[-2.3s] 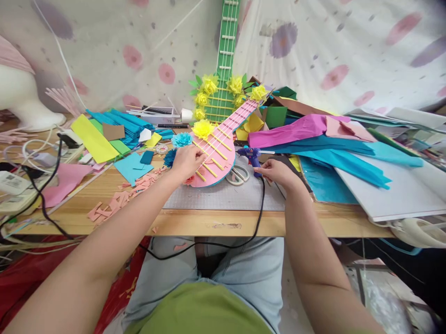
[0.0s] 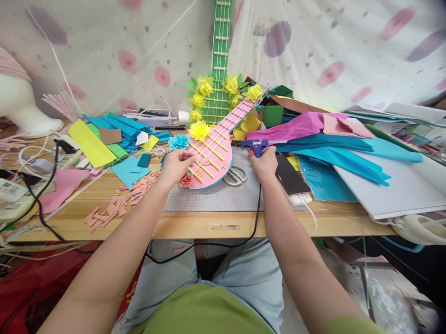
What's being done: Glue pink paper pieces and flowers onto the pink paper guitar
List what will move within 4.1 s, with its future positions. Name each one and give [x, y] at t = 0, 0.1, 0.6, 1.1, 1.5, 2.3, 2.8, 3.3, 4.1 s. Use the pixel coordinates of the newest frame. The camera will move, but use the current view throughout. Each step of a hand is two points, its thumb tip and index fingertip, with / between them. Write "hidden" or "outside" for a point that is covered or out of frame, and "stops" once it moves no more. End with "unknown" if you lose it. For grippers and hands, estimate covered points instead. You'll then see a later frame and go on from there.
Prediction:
blue hot glue gun: [256, 147] [266, 135] [227, 161] [226, 162] [227, 161] [259, 150] [250, 155] stops
small pink paper piece: [194, 156] [194, 157] [192, 160] [194, 162] [194, 162] [191, 160] hidden hidden [188, 167]
left hand: [201, 157]/[194, 158] [200, 158]/[193, 158] [192, 160]/[189, 161] [195, 163]/[192, 163] [194, 164]/[193, 165] [194, 161]/[191, 162] [185, 168]/[189, 153] [190, 167]/[198, 142] [181, 168]/[186, 167]
right hand: [252, 154]/[263, 148] [256, 148]/[268, 142] [220, 169]/[220, 166] [218, 170]/[217, 166] [218, 170]/[218, 166] [249, 153]/[254, 155] [249, 168]/[260, 164] [195, 169]/[192, 158] [195, 165]/[199, 158]

